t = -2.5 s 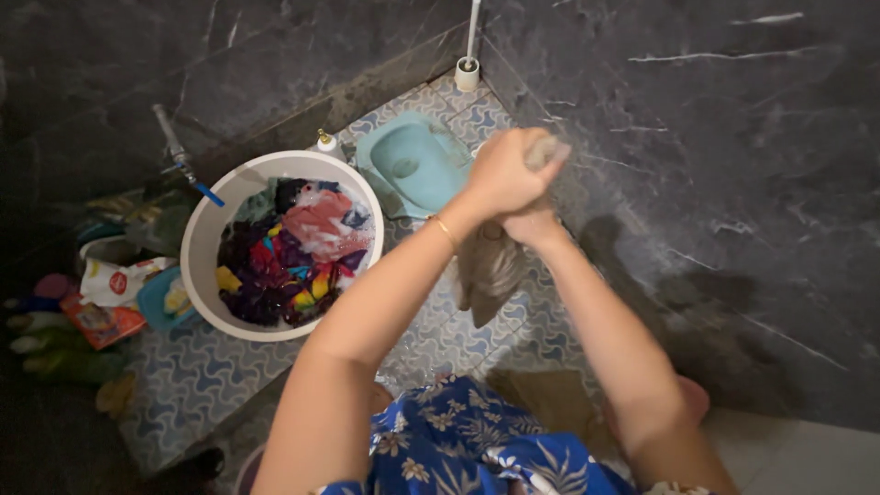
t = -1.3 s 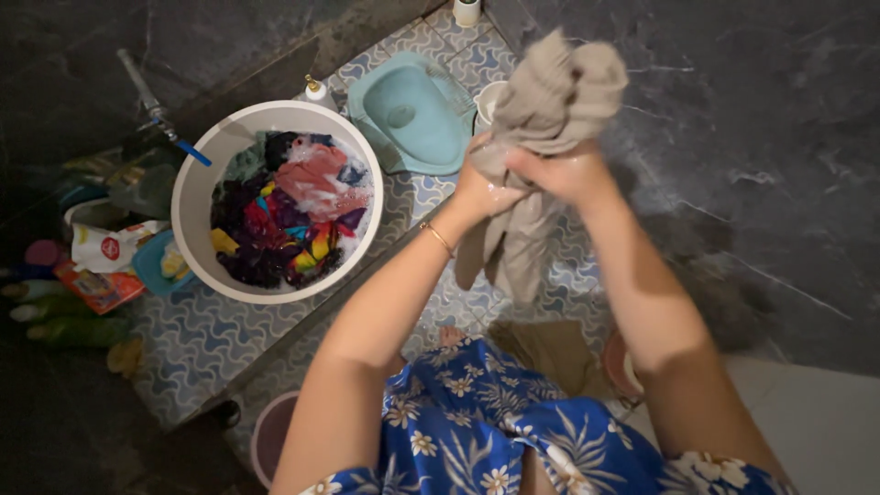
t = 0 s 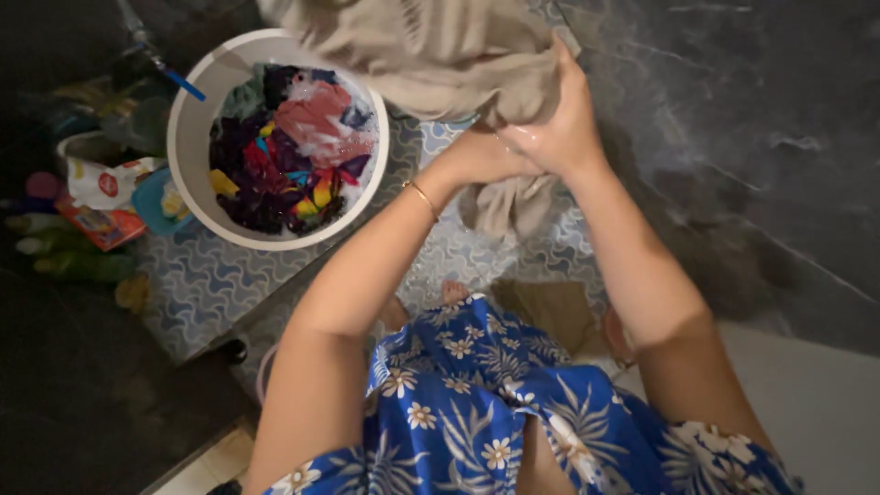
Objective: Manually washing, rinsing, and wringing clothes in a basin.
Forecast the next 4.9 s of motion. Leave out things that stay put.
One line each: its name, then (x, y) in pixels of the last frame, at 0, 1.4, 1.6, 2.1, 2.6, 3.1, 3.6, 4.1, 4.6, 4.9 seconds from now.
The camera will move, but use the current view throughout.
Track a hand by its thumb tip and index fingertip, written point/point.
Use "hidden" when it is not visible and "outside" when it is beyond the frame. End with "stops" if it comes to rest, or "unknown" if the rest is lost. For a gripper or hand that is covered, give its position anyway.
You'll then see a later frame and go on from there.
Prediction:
beige garment: (474, 89) (478, 129) (482, 130) (348, 245) (178, 330) (178, 280) stops
yellow cloth: (223, 183) (223, 183) (223, 183) (223, 183) (223, 183) (223, 183) (212, 186) (244, 196) (229, 191) (229, 191)
left hand: (546, 172)/(550, 142) (549, 152)/(538, 119) (544, 163)/(531, 140) (377, 206)/(384, 209) (193, 275)/(212, 295) (277, 260)/(265, 279) (255, 246)/(254, 259) (272, 251)/(265, 267) (258, 243)/(257, 257) (263, 245)/(259, 260)
right hand: (503, 126)/(546, 46) (568, 81)/(527, 77) (575, 94)/(534, 86) (387, 199)/(384, 213) (309, 272)/(314, 275) (378, 193)/(384, 194) (216, 185)/(199, 171) (267, 206)/(264, 205) (229, 189)/(227, 180) (224, 188)/(205, 170)

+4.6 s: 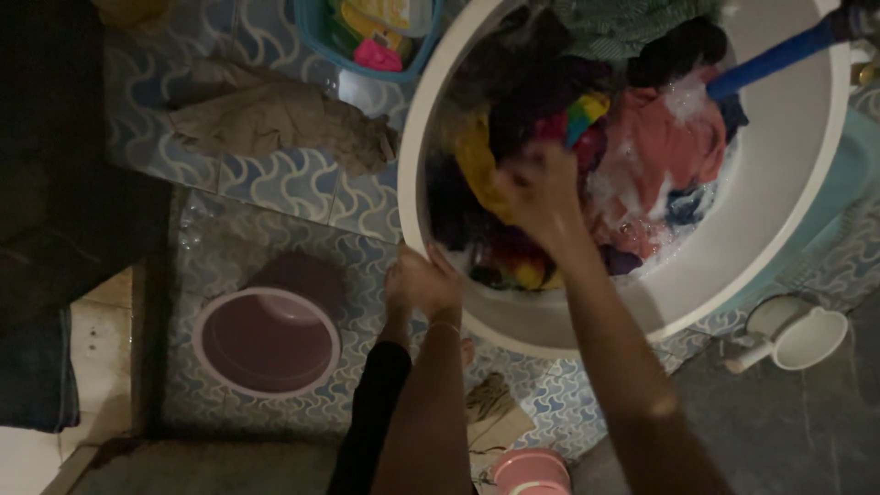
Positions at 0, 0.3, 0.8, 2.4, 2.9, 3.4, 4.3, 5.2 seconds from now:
green striped garment: (633, 25) (633, 25) (633, 25) (807, 493) outside outside outside outside
left hand: (431, 242)/(407, 242) (429, 241)/(400, 237) (431, 245)/(400, 238) outside outside outside outside outside
right hand: (497, 176)/(509, 159) (467, 98)/(479, 40) (568, 76)/outside outside outside outside outside outside

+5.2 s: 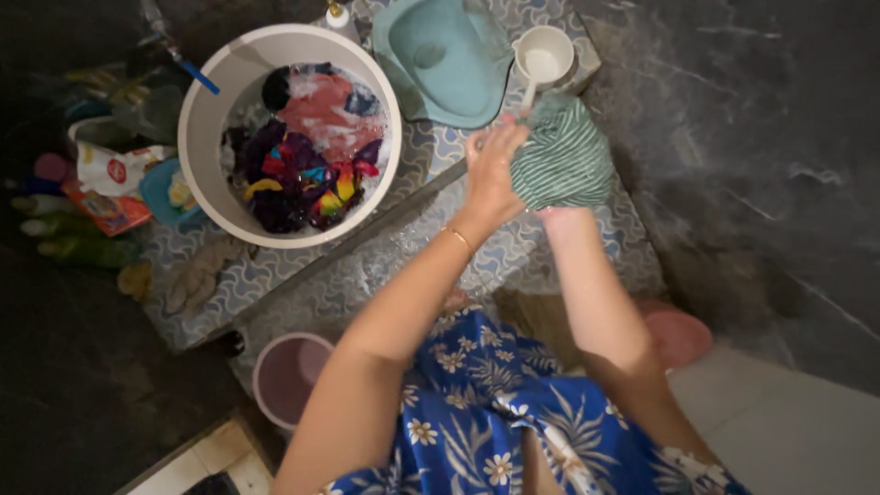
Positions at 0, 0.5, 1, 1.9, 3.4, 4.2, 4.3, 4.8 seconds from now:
green striped garment: (561, 158) (587, 116) (474, 157) (212, 258) stops
black garment: (276, 89) (276, 89) (276, 89) (276, 89) (307, 139) (317, 128) (346, 130) (549, 178)
left hand: (544, 171)/(526, 127) (564, 161)/(548, 123) (441, 206)/(423, 185) (259, 241)/(232, 256) (274, 226)/(239, 234) (305, 143)/(303, 109) (307, 129)/(310, 97) (578, 104)/(588, 73)
right hand: (569, 122)/(541, 115) (573, 136)/(543, 133) (437, 183)/(418, 188) (348, 193)/(350, 195) (352, 160)/(358, 162) (391, 67)/(398, 81) (465, 84)/(467, 91) (588, 190)/(604, 169)

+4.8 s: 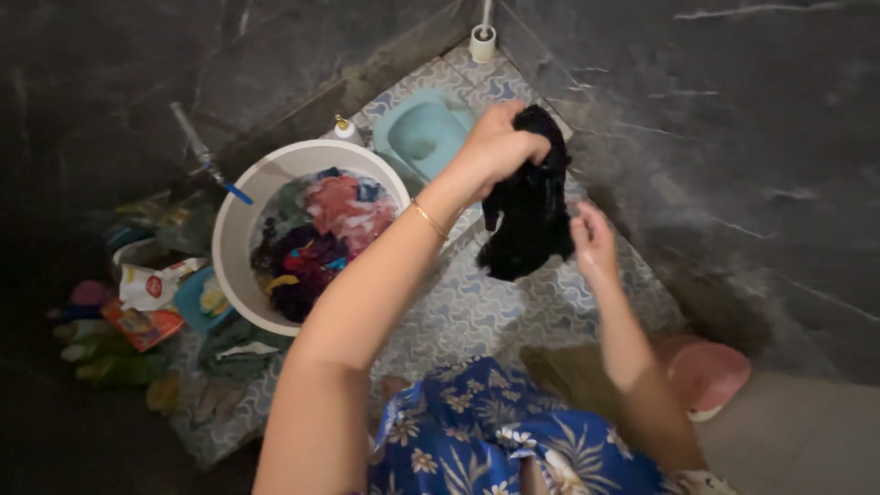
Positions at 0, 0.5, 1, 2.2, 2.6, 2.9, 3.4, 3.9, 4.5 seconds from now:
black garment: (529, 199) (518, 198) (510, 209) (542, 151) (645, 142) (558, 233) (542, 237) (546, 241) (549, 235)
left hand: (539, 150)/(542, 129) (466, 154)/(446, 143) (392, 197)/(389, 172) (515, 245)/(459, 172) (525, 186)/(523, 154) (569, 211)/(577, 168) (561, 209)/(537, 160) (576, 196)/(557, 170) (597, 179)/(583, 152)
right hand: (568, 220)/(576, 201) (576, 203)/(582, 183) (596, 135)/(592, 124) (552, 64)/(544, 40) outside/(868, 82) (637, 187)/(609, 145) (529, 238)/(528, 197) (519, 238)/(519, 193) (525, 209)/(532, 180)

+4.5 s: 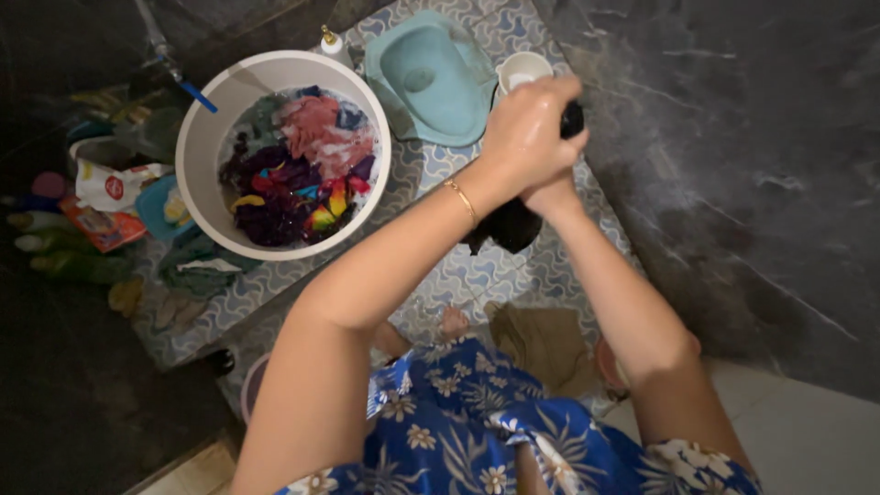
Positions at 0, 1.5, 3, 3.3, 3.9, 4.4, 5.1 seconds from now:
black garment: (523, 193) (474, 127) (405, 223) (296, 311) (187, 310) stops
navy blue garment: (351, 118) (351, 118) (351, 118) (351, 118) (351, 118) (351, 118) (362, 140)
left hand: (581, 132)/(572, 98) (544, 154)/(529, 150) (376, 245)/(372, 246) (246, 312)/(242, 322) (257, 261)/(234, 264) (320, 214)/(312, 206) (335, 236)/(335, 232)
right hand: (505, 161)/(518, 128) (549, 180)/(503, 159) (402, 237)/(394, 252) (266, 316)/(275, 323) (370, 206)/(365, 202) (377, 143)/(368, 115) (391, 175)/(391, 173)

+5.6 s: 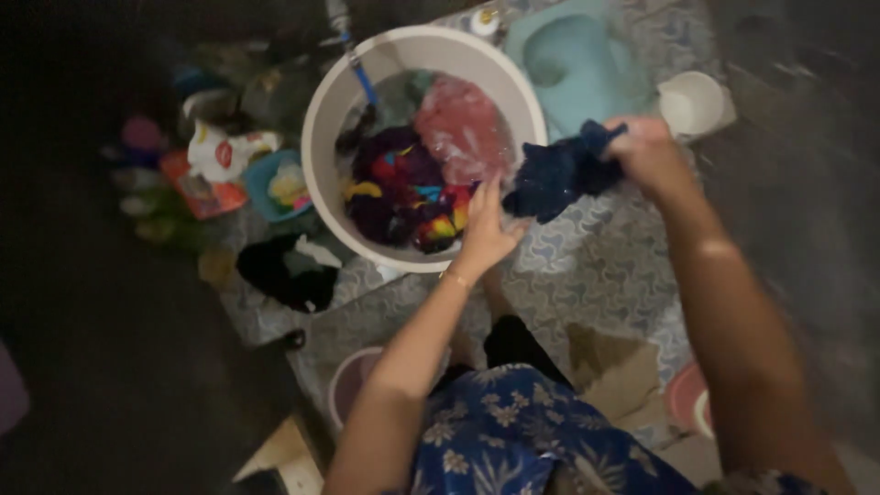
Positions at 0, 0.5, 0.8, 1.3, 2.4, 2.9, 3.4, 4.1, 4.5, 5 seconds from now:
navy blue garment: (564, 172) (829, 277) (799, 311) (866, 355) (849, 325) outside (859, 283) (856, 273) (824, 275) (476, 322)
left hand: (531, 228)/(497, 173) (685, 274)/(714, 227) (796, 275)/(834, 256) outside outside outside outside/(876, 271) (846, 308)/(843, 262) (815, 314)/(794, 283) (462, 316)/(473, 311)
right hand: (609, 150)/(599, 146) outside (865, 321)/(870, 271) (809, 351)/(810, 301) (800, 276)/(805, 243) (863, 290)/(843, 253) outside/(851, 275) (835, 269)/(786, 251) (790, 280)/(745, 266) (518, 308)/(508, 310)

